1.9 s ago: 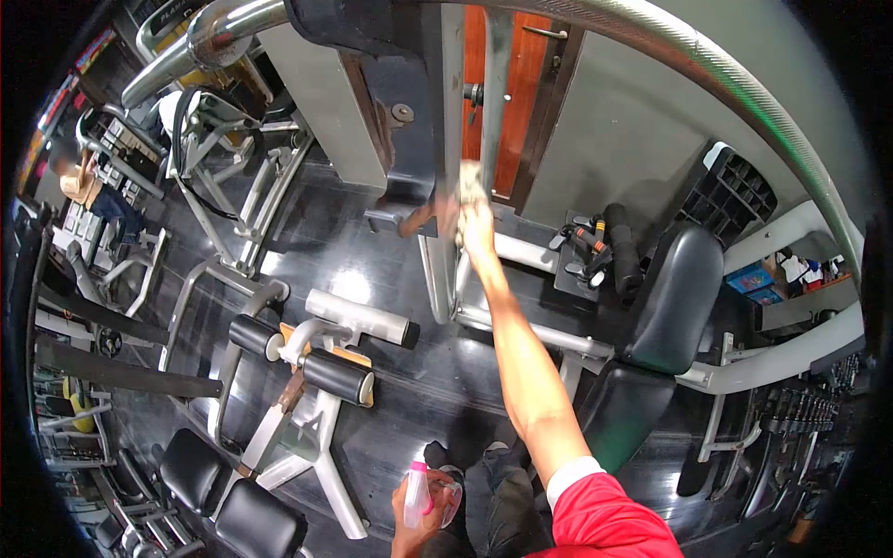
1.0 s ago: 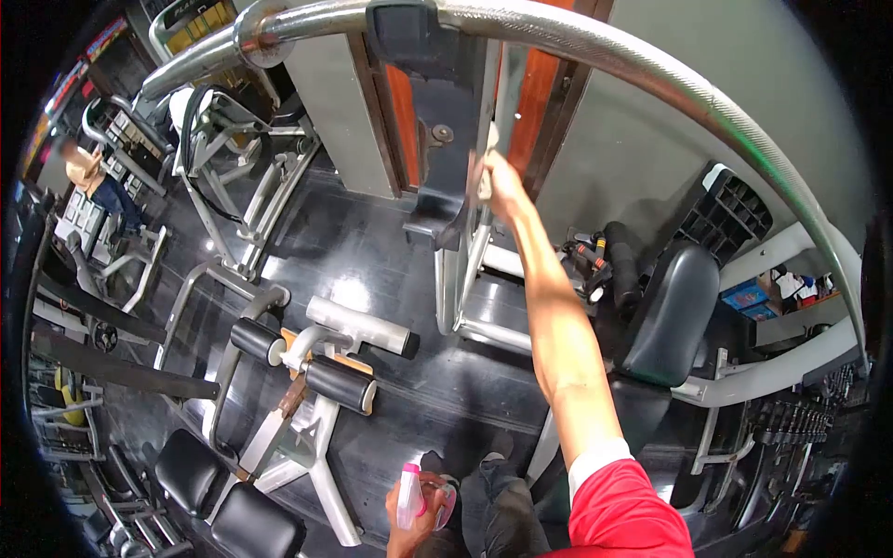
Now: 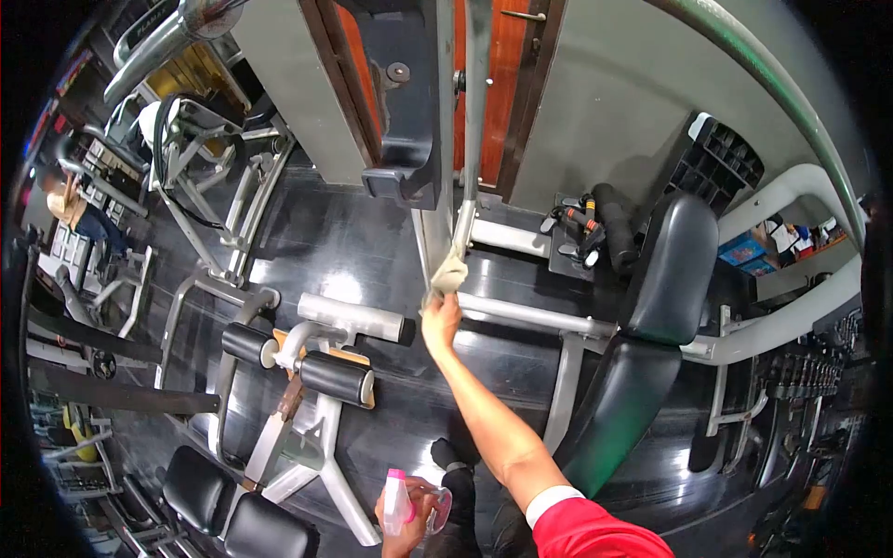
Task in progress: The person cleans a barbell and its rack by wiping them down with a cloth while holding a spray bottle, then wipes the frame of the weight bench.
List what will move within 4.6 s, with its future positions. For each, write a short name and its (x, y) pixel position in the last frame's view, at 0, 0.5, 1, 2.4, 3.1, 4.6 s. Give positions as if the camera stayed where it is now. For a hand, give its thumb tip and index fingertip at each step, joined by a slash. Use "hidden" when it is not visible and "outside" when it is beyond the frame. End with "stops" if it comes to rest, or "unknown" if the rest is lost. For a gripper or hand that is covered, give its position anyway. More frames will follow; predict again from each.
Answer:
beige cleaning cloth: (446, 276) (474, 25) (459, 281) (412, 223) (394, 218) (343, 158)
pink spray bottle: (405, 502) (401, 502) (395, 500) (385, 513) (351, 517) (268, 411)
left hand: (426, 495)/(412, 483) (427, 498)/(414, 486) (414, 494)/(406, 484) (412, 509)/(407, 502) (376, 515)/(370, 506) (298, 411)/(288, 380)
right hand: (438, 295)/(440, 283) (470, 45)/(464, 34) (455, 295)/(455, 287) (445, 251)/(409, 231) (432, 248)/(397, 226) (425, 160)/(377, 117)

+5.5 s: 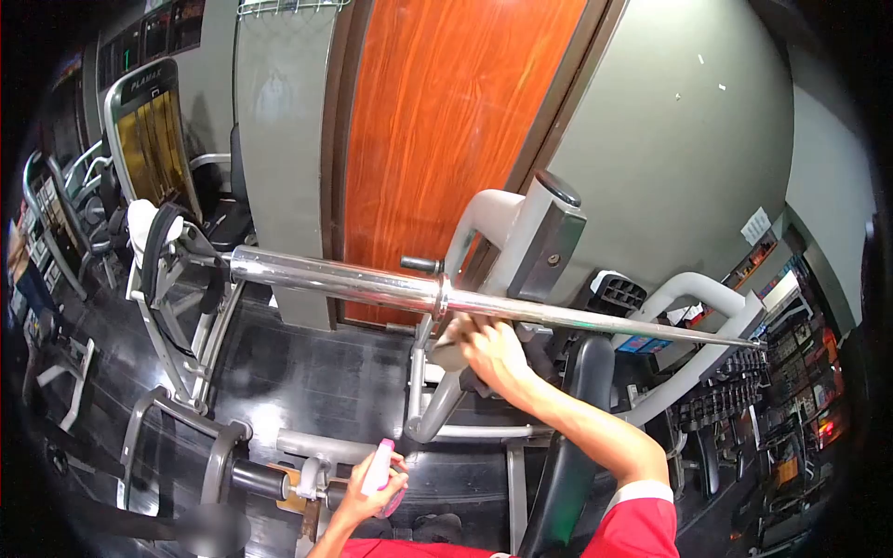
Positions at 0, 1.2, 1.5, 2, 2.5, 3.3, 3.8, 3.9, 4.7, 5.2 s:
beige cleaning cloth: (449, 346) (427, 359) (426, 387) (425, 434) (515, 316) (553, 319) (551, 310) (552, 311) (541, 347) (598, 363)
pink spray bottle: (381, 476) (347, 492) (351, 492) (339, 498) (372, 499) (419, 484) (477, 457) (489, 453) (528, 442) (531, 445)
left hand: (405, 478)/(399, 461) (367, 491)/(360, 476) (372, 491)/(363, 475) (357, 493)/(350, 482) (396, 502)/(390, 487) (443, 487)/(438, 471) (498, 455)/(492, 440) (509, 451)/(503, 437) (540, 436)/(531, 419) (545, 440)/(538, 426)
right hand: (477, 354)/(467, 335) (437, 345)/(438, 337) (455, 303)/(460, 291) (436, 426)/(424, 425) (548, 328)/(536, 308) (569, 338)/(564, 315) (571, 321)/(571, 300) (567, 326)/(569, 304) (547, 346)/(548, 343) (605, 368)/(594, 355)

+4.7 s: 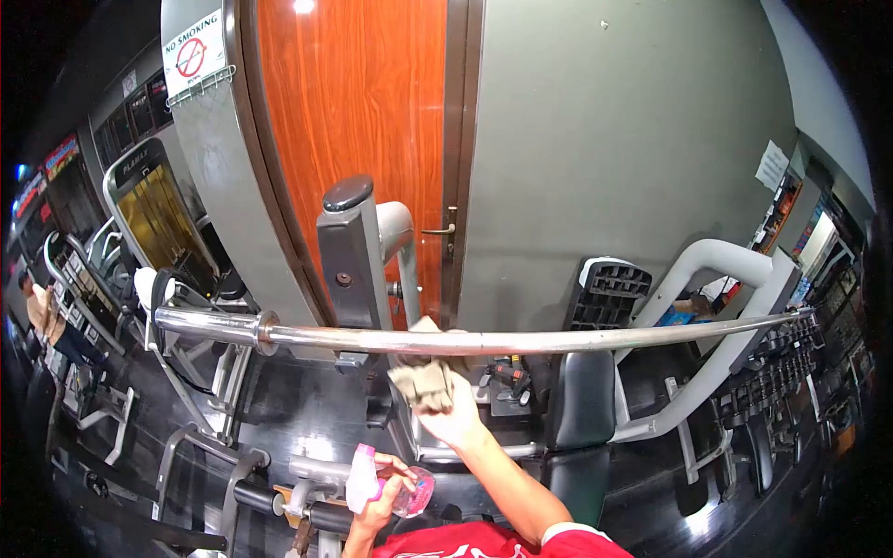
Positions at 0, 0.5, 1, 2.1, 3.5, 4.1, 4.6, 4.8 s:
beige cleaning cloth: (423, 374) (479, 396) (429, 331) (590, 454) (486, 348) (456, 413) (528, 363) (481, 381)
pink spray bottle: (381, 483) (381, 486) (402, 468) (467, 437) (400, 457) (387, 472) (372, 479) (381, 478)
left hand: (400, 478)/(388, 459) (404, 484)/(397, 467) (434, 477)/(415, 444) (496, 447)/(491, 435) (423, 462)/(422, 447) (419, 486)/(420, 470) (403, 492)/(404, 476) (408, 492)/(411, 475)
right hand: (434, 372)/(431, 369) (488, 403)/(476, 384) (464, 341)/(461, 322) (608, 453)/(597, 436) (512, 360)/(505, 342) (479, 412)/(482, 390) (537, 359)/(531, 353) (499, 380)/(490, 374)

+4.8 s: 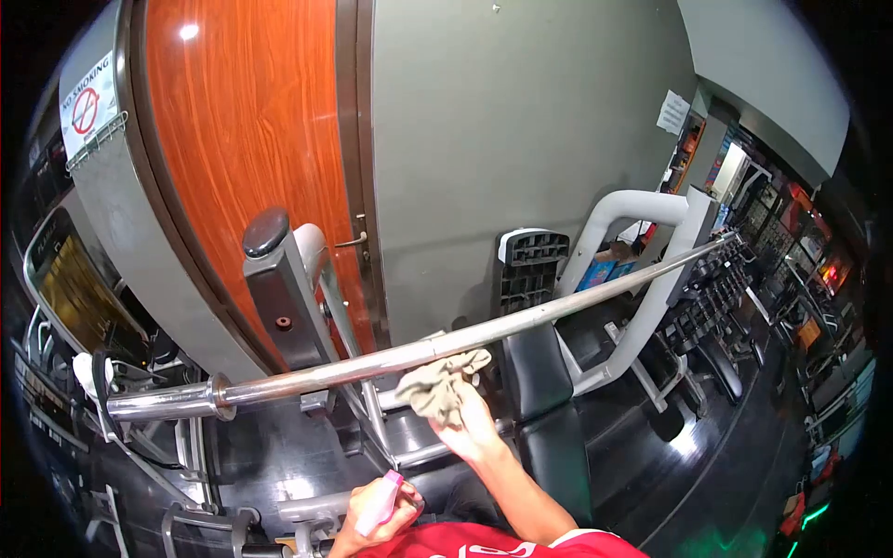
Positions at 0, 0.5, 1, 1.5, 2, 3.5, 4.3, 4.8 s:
beige cleaning cloth: (440, 382) (477, 302) (452, 314) (399, 345) (460, 378) (435, 319) (472, 367) (492, 378)
pink spray bottle: (382, 504) (386, 497) (376, 500) (393, 483) (384, 488) (359, 505) (363, 502) (379, 506)
left hand: (412, 507)/(408, 491) (413, 504)/(412, 488) (404, 504)/(401, 488) (424, 486)/(418, 468) (413, 491)/(408, 473) (386, 508)/(378, 489) (386, 504)/(378, 487) (412, 511)/(386, 481)
right hand: (456, 376)/(446, 373) (512, 305)/(505, 290) (468, 314)/(465, 307) (428, 354)/(416, 330) (471, 389)/(461, 378) (449, 339)/(454, 317) (496, 360)/(478, 350) (512, 369)/(493, 360)

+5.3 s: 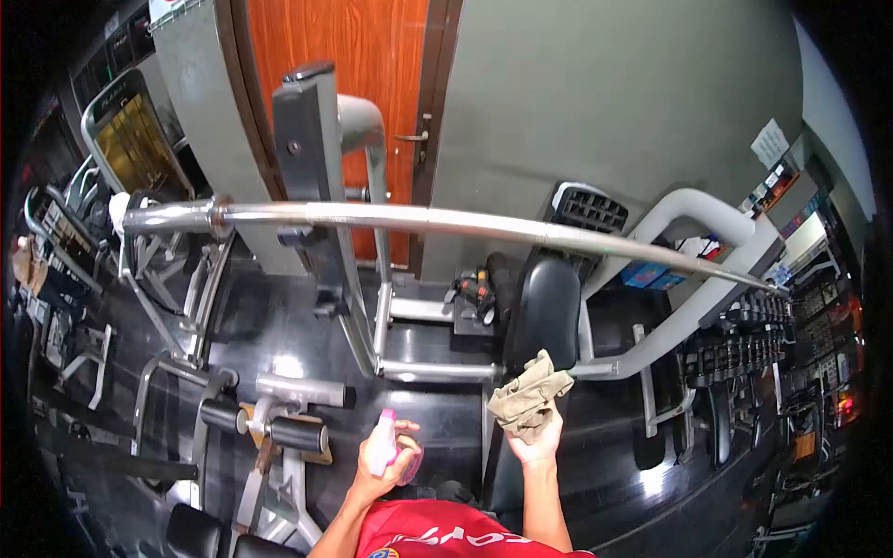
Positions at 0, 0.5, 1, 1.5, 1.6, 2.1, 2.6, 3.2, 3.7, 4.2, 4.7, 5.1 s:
beige cleaning cloth: (529, 395) (518, 447) (485, 465) (485, 448) (492, 444) (488, 428) (482, 429) (446, 377) (423, 365) (403, 351) (420, 359) (446, 362)
pink spray bottle: (388, 446) (405, 478) (386, 469) (394, 444) (397, 438) (397, 413) (423, 402) (418, 403) (400, 412) stops
left hand: (415, 452)/(406, 426) (425, 484)/(405, 450) (403, 470)/(393, 455) (406, 445)/(399, 436) (408, 438)/(401, 428) (407, 409)/(400, 404) (433, 402)/(427, 403) (428, 404)/(427, 401) (408, 412)/(406, 408) stops
right hand: (552, 390)/(536, 373) (536, 440)/(520, 430) (504, 457)/(484, 445) (498, 445)/(484, 436) (504, 441)/(492, 433) (501, 425)/(490, 419) (494, 429)/(484, 422) (442, 385)/(446, 380) (437, 373)/(431, 364) (413, 356)/(411, 353) (427, 361)/(429, 363) (448, 366)/(450, 367)

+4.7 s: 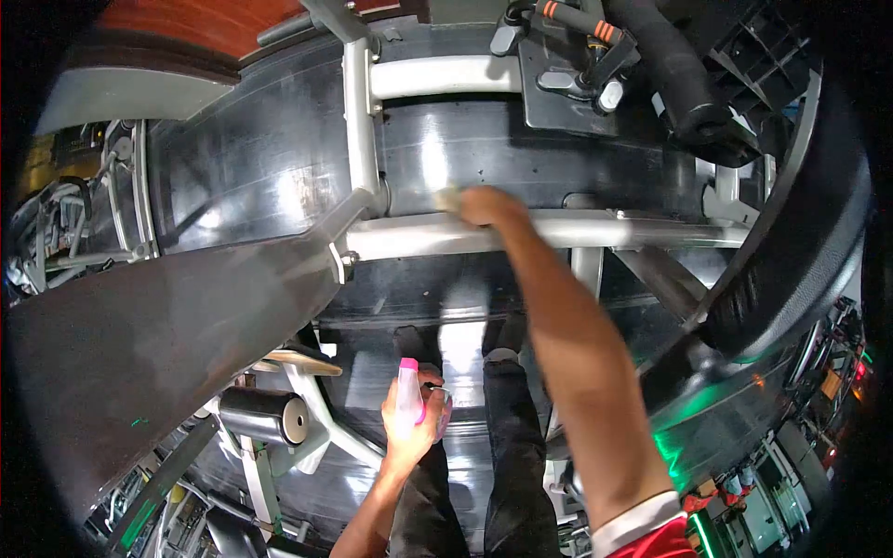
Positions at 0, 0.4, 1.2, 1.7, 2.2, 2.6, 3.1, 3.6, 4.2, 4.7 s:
beige cleaning cloth: (449, 201) (510, 195) (560, 195) (407, 205) (483, 200) (416, 240) (452, 213) (554, 219) (561, 255) (479, 254)
pink spray bottle: (414, 395) (409, 400) (414, 419) (413, 430) (406, 436) (398, 428) (395, 425) (398, 423) (380, 423) (348, 431)
left hand: (439, 394)/(429, 381) (433, 399)/(425, 387) (437, 417)/(428, 405) (438, 428)/(429, 414) (431, 435)/(421, 422) (424, 426)/(413, 412) (417, 425)/(409, 413) (422, 423)/(412, 410) (398, 420)/(393, 408) (362, 421)/(349, 408)
right hand: (465, 207)/(472, 206) (515, 208)/(519, 205) (557, 201)/(565, 200) (421, 229)/(425, 214) (501, 216)/(501, 208) (452, 266)/(435, 248) (453, 243)/(453, 226) (563, 261)/(568, 234) (571, 245)/(560, 231) (508, 251)/(490, 243)

